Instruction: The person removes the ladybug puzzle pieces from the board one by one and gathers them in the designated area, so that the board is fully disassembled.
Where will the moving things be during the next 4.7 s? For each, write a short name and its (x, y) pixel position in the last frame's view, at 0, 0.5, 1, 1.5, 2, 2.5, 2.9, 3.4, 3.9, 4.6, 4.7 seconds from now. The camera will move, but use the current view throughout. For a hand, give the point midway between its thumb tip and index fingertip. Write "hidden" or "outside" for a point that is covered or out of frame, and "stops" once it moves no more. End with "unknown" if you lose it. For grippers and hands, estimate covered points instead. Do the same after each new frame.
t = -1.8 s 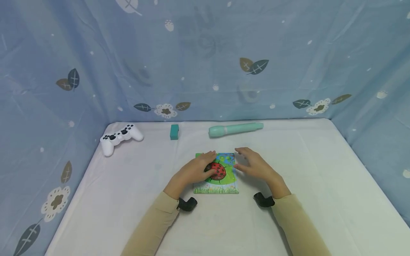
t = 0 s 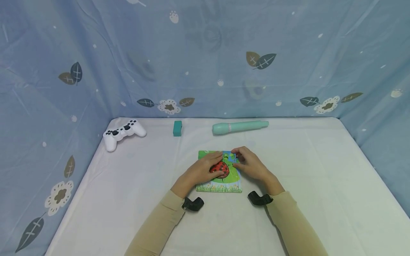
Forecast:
blue and green corner puzzle piece: (231, 156) (232, 155) (265, 150) (295, 151) (305, 154) stops
right hand: (233, 159) (239, 154) (270, 149) (300, 151) (309, 153) (311, 152) (298, 149) (254, 154) (225, 160) stops

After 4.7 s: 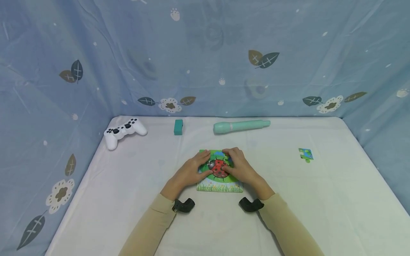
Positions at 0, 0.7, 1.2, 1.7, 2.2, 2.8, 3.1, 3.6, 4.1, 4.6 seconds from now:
blue, green and red edge puzzle piece: (219, 156) (219, 156) (219, 155) (219, 155) (219, 155) (222, 154) (235, 150) (269, 149) (284, 150) (284, 151)
right hand: (223, 160) (222, 159) (223, 157) (223, 158) (222, 157) (226, 155) (239, 151) (274, 150) (289, 151) (290, 151)

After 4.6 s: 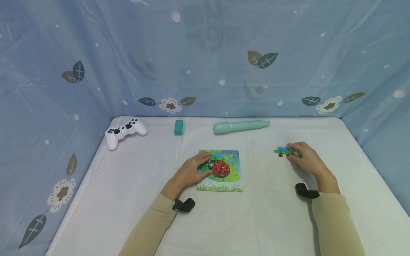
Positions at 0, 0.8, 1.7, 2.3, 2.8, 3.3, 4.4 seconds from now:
green corner puzzle piece with ladybug eye: hidden hidden (206, 155) (206, 156) (207, 156) (207, 155) (253, 148)
left hand: (212, 165) (212, 164) (206, 159) stops
right hand: (290, 151) (259, 151) (211, 161) (210, 162) (211, 157) (212, 157) (257, 148)

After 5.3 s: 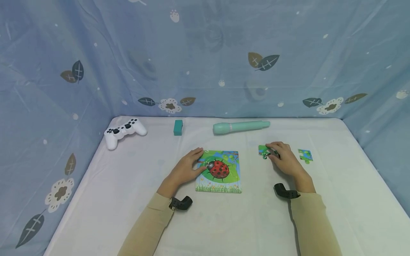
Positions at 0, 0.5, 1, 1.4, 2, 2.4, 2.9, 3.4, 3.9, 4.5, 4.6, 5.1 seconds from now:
light green and red edge puzzle piece: (231, 170) (231, 170) (231, 170) (231, 170) (231, 170) (231, 170) (232, 169) (248, 164) (289, 167) (307, 171) stops
left hand: (205, 160) (206, 160) (208, 161) (219, 172) (222, 176) stops
right hand: (270, 151) (271, 149) (259, 154) (239, 169) (235, 172) (235, 172) (235, 171) (253, 165) (296, 167) (315, 171) stops

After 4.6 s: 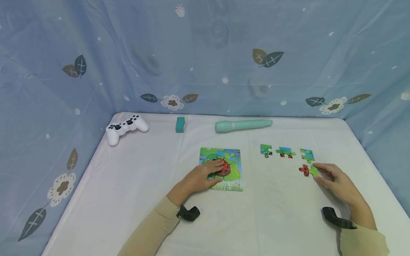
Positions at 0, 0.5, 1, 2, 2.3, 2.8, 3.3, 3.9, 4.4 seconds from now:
right hand: (317, 171) (318, 171) (320, 167) (240, 170) (226, 168) (221, 168) (222, 166) (222, 165) (228, 160)

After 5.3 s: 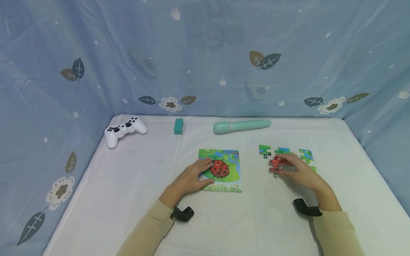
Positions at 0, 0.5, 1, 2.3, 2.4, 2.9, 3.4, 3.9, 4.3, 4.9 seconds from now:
red black-spotted puzzle piece: (277, 165) (288, 167) stops
green edge puzzle piece with red tab: hidden hidden hidden (206, 170) (206, 170) (206, 169) (206, 168) (206, 168) (209, 165) (237, 161)
right hand: (279, 164) (291, 167) (291, 167) (216, 171) (213, 169) (211, 171) (211, 170) (210, 169) (214, 166) (241, 161)

